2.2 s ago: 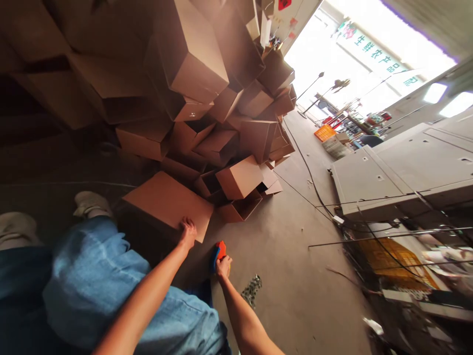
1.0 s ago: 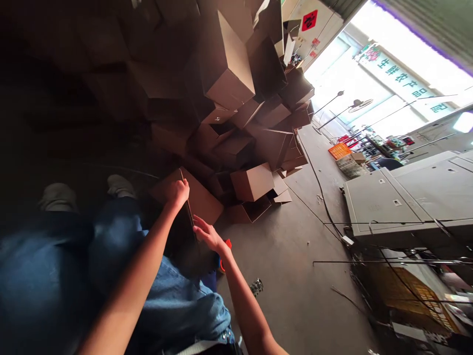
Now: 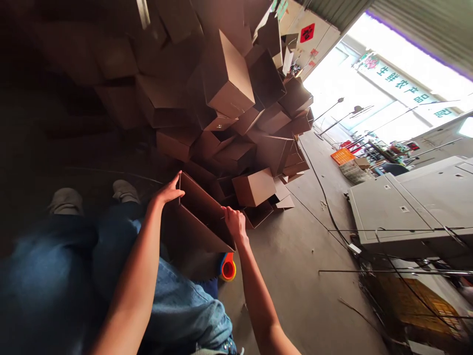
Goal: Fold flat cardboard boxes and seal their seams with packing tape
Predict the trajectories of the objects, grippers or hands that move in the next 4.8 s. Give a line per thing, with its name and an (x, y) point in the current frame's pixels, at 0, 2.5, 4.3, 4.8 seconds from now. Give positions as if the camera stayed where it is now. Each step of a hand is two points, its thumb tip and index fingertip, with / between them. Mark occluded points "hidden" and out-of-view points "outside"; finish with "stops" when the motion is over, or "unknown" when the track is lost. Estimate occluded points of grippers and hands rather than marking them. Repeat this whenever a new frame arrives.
brown cardboard box: (201, 227) (196, 217) (204, 215) (197, 212)
left hand: (182, 193)/(180, 171) (186, 202)/(178, 195) (201, 212)/(188, 214) unknown

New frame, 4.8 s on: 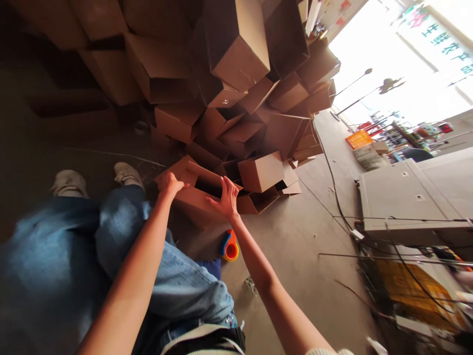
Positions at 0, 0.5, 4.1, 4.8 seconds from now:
brown cardboard box: (201, 197) (200, 199) (210, 202) (206, 205)
orange and blue tape dispenser: (231, 247) (231, 247) hidden (218, 190)
right hand: (209, 194)/(221, 177) (206, 204)/(218, 178) unknown

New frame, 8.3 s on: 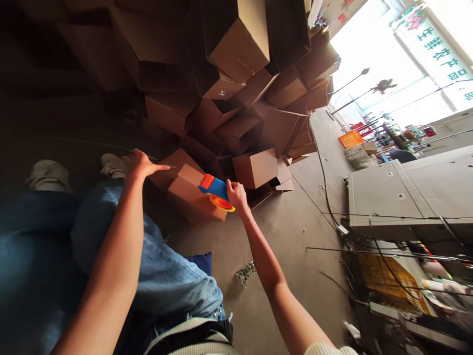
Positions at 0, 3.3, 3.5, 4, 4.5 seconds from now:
brown cardboard box: (195, 197) hidden (198, 195) (205, 192) (204, 193)
orange and blue tape dispenser: (216, 190) (210, 190) (212, 190) (266, 213) (270, 224)
right hand: (227, 180)/(225, 193) (218, 183)/(219, 193) (217, 185)/(218, 194) (271, 207)/(269, 218) (271, 220)/(273, 225)

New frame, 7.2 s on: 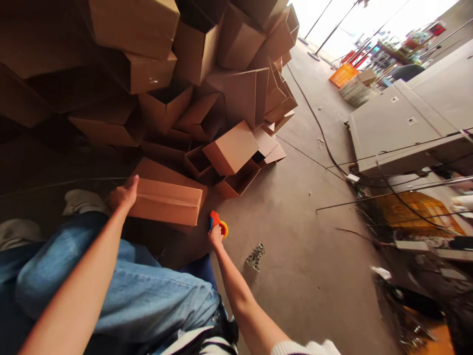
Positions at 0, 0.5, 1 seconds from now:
brown cardboard box: (164, 203) (168, 205) (176, 207)
orange and blue tape dispenser: (218, 226) (211, 233) (211, 233)
right hand: (208, 224)/(213, 220) (195, 203)/(194, 201) (192, 204)/(197, 200)

